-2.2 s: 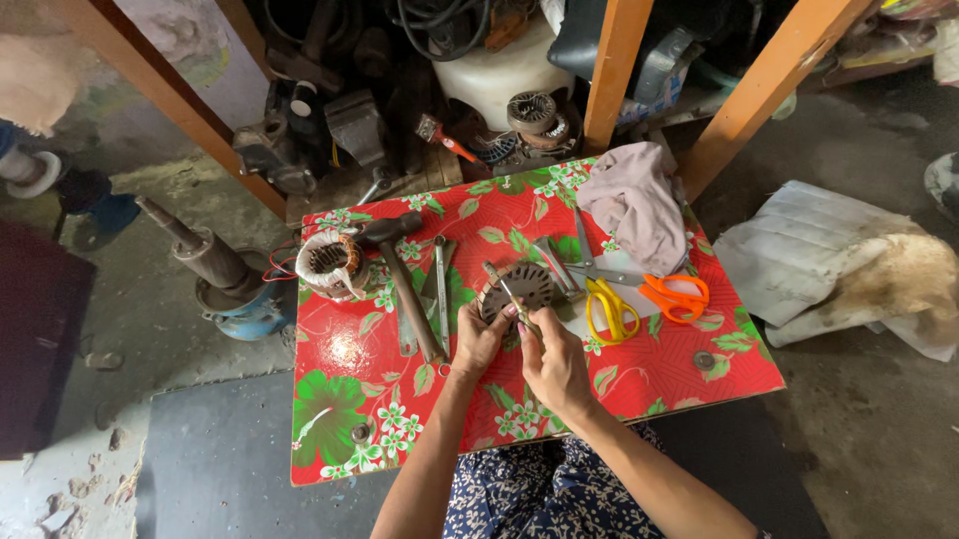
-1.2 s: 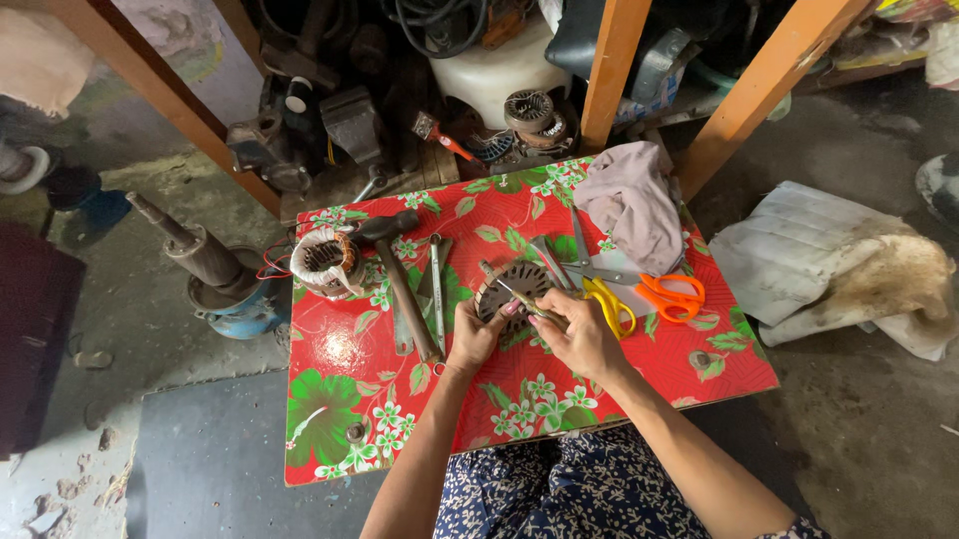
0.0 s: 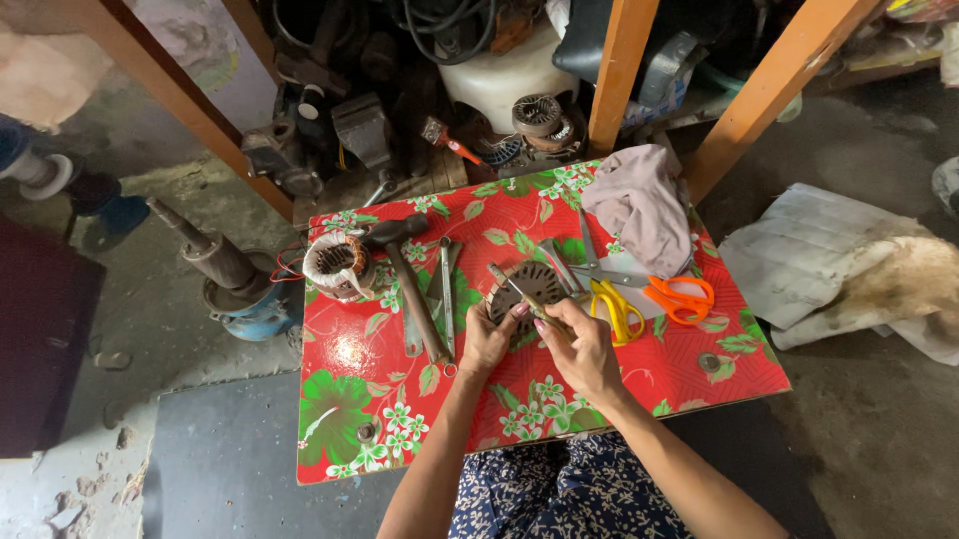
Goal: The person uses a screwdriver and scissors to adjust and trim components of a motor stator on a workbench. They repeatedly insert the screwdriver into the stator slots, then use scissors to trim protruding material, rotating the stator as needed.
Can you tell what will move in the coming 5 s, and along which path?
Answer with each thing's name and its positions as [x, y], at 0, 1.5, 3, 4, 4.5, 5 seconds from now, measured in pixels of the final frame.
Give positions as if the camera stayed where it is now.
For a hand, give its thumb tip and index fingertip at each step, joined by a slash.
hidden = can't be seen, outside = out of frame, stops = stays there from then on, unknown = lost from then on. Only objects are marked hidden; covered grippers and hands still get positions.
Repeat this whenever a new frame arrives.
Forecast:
round slotted motor stator with shaft: [524, 293] [523, 289] [514, 277] [510, 285] [516, 283] [519, 275]
wooden-handled screwdriver tool: [541, 313] [544, 310] [534, 349] stops
left hand: [524, 307]/[524, 302] [523, 298]/[524, 292] [518, 286]/[516, 275] [740, 433]/[804, 386] [678, 366]/[679, 261] [547, 294]/[496, 232]
right hand: [539, 322]/[544, 318] [548, 315]/[543, 294] [588, 285]/[580, 263] [526, 274]/[522, 258] [527, 274]/[525, 258] [534, 271]/[527, 256]

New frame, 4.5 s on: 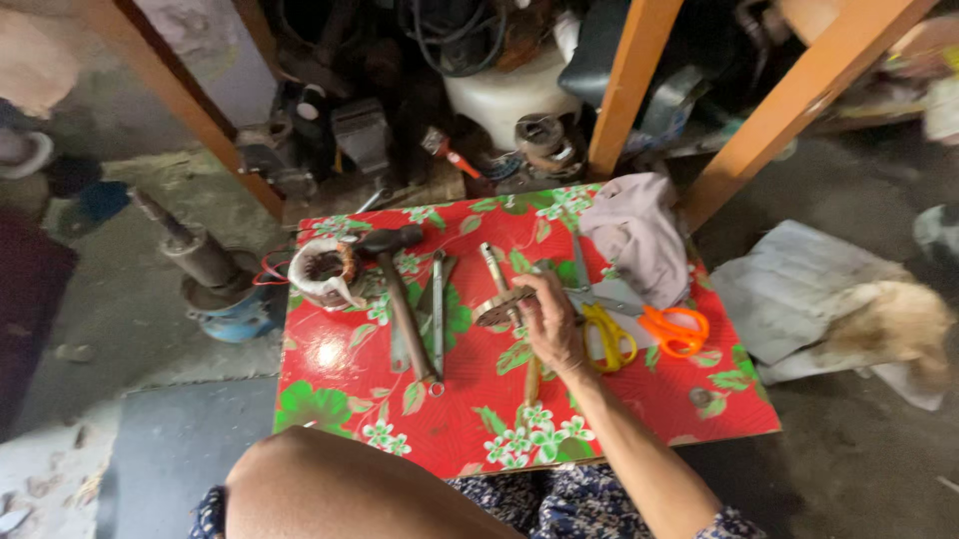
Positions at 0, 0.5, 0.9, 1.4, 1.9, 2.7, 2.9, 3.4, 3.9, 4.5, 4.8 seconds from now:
yellow-handled scissors: [595, 314] [595, 314] [595, 314] [578, 275] [560, 371] [554, 370] [554, 370] [550, 368] [537, 362] [540, 383] [537, 368]
left hand: [669, 404]/[675, 299] [537, 320]/[490, 253] [505, 314]/[493, 302] [494, 305]/[487, 299] stops
right hand: [517, 296]/[516, 280] [524, 294]/[518, 278] [561, 261]/[572, 248] [575, 273]/[580, 255] [543, 350]/[531, 316] [533, 350]/[526, 322] [533, 350]/[526, 322] [525, 338]/[522, 319] [517, 344]/[510, 313] [516, 350]/[506, 331] [526, 348]/[520, 327]

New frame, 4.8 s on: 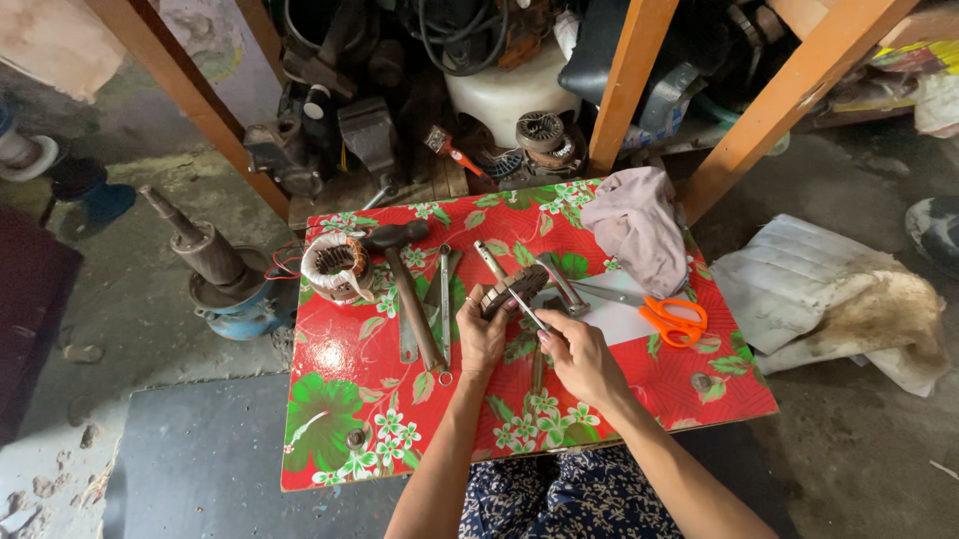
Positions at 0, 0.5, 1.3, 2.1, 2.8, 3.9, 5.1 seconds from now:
round slotted motor stator with shaft: [514, 290] [515, 289] [515, 289] [521, 298] [522, 296] [523, 299] [484, 299]
yellow-handled scissors: [560, 350] [602, 343] [584, 350] [571, 352] [551, 366] [570, 351] [513, 346]
left hand: [512, 300]/[507, 291] [509, 303]/[507, 291] [510, 302]/[507, 292] [516, 300]/[512, 288] [516, 298]/[512, 287] [512, 300]/[487, 289] [509, 333]/[510, 341]
right hand: [545, 336]/[539, 316] [569, 324]/[556, 298] [558, 330]/[549, 304] [545, 325]/[537, 302] [528, 334]/[522, 305] [573, 300]/[570, 304] [517, 351]/[511, 335]

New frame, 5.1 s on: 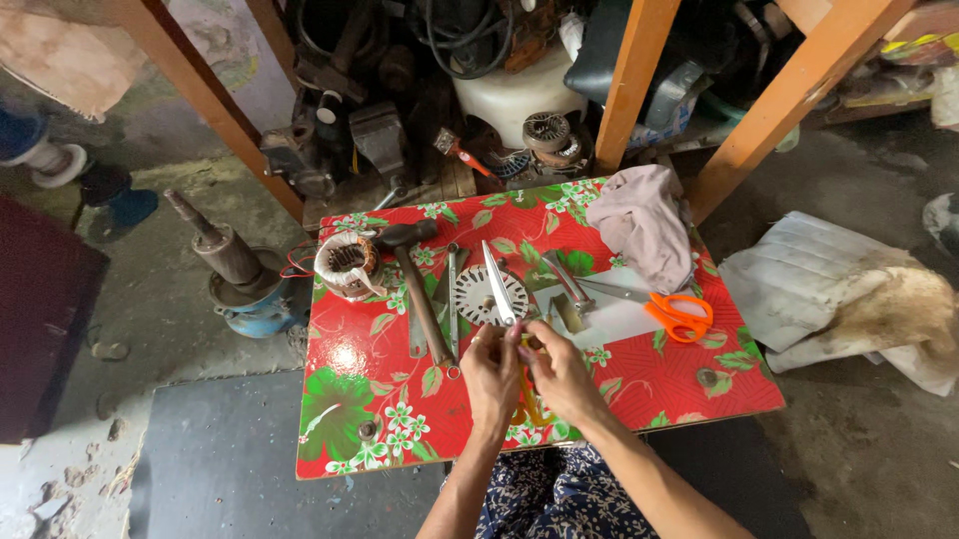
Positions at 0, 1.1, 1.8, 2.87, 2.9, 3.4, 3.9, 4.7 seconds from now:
round slotted motor stator with shaft: [489, 295] [493, 295] [523, 286] stops
yellow-handled scissors: [517, 341] [587, 322] [573, 333] [563, 336] [563, 336] [559, 335] [557, 316] [546, 297]
left hand: [513, 329]/[515, 336] [480, 298]/[460, 268] [509, 279]/[508, 264] [519, 286]/[508, 265] [519, 285]/[508, 265] [520, 286]/[507, 263] [520, 287]/[503, 262] [522, 286]/[515, 272]
right hand: [521, 346]/[515, 330] [565, 309]/[558, 308] [553, 321]/[555, 318] [543, 319]/[545, 320] [543, 318]/[545, 319] [537, 319]/[545, 320] [536, 303]/[541, 300] [524, 283]/[533, 278]

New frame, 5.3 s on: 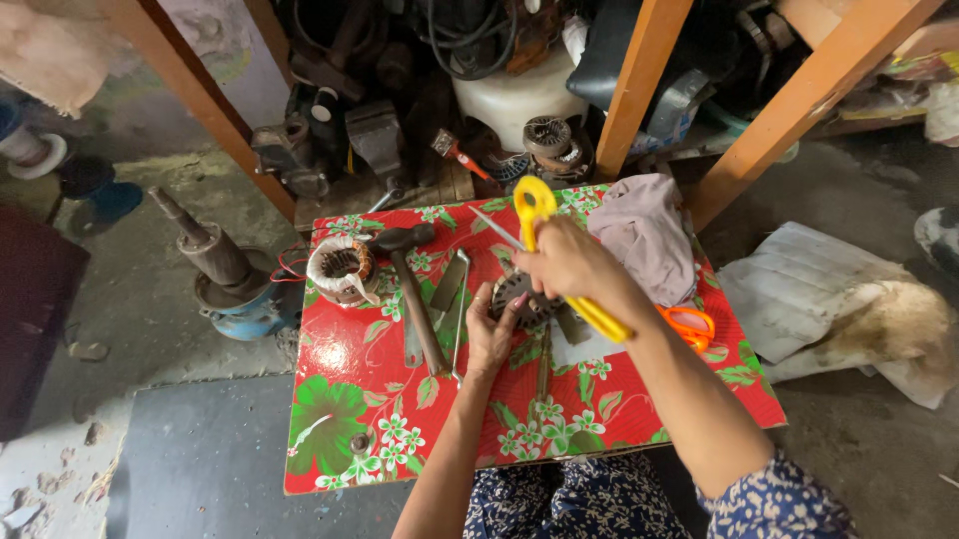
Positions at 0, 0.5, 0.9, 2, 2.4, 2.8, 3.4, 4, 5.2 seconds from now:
yellow-handled scissors: [544, 262] [583, 271] [559, 267] [582, 311] [580, 332] [582, 337] [600, 358] [613, 361] [589, 348]
left hand: [524, 298]/[515, 288] [526, 315]/[527, 306] [536, 317]/[530, 307] [533, 316]/[534, 308] [534, 317]/[533, 310] [533, 314]/[532, 304] stops
right hand: [517, 256]/[535, 266] [548, 259]/[565, 275] [537, 259]/[551, 265] [562, 297]/[570, 313] [561, 318]/[565, 323] [565, 325]/[566, 325] [585, 351]/[577, 336] [586, 339]/[600, 352] [565, 327]/[578, 336]

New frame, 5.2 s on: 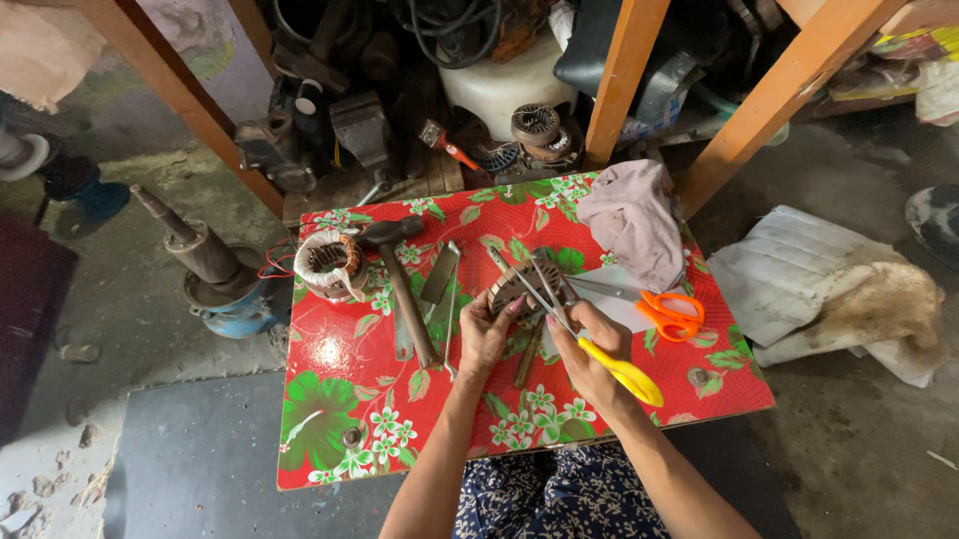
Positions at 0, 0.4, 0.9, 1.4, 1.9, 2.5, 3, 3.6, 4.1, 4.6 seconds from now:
yellow-handled scissors: [578, 338] [560, 302] [554, 293] [548, 312] [543, 317] [567, 306] [584, 321] [574, 314] [568, 305] [561, 299]
left hand: [520, 303]/[519, 292] [515, 299]/[512, 286] [513, 297]/[505, 286] [510, 295]/[499, 292] [506, 296]/[498, 296] stops
right hand: [554, 318]/[567, 326] [533, 290]/[550, 300] [527, 284]/[546, 292] [526, 296]/[539, 301] [523, 300]/[539, 308] [539, 291]/[554, 303] [554, 306]/[572, 322] [546, 301]/[568, 316] [537, 292]/[560, 306] [528, 288]/[547, 298]

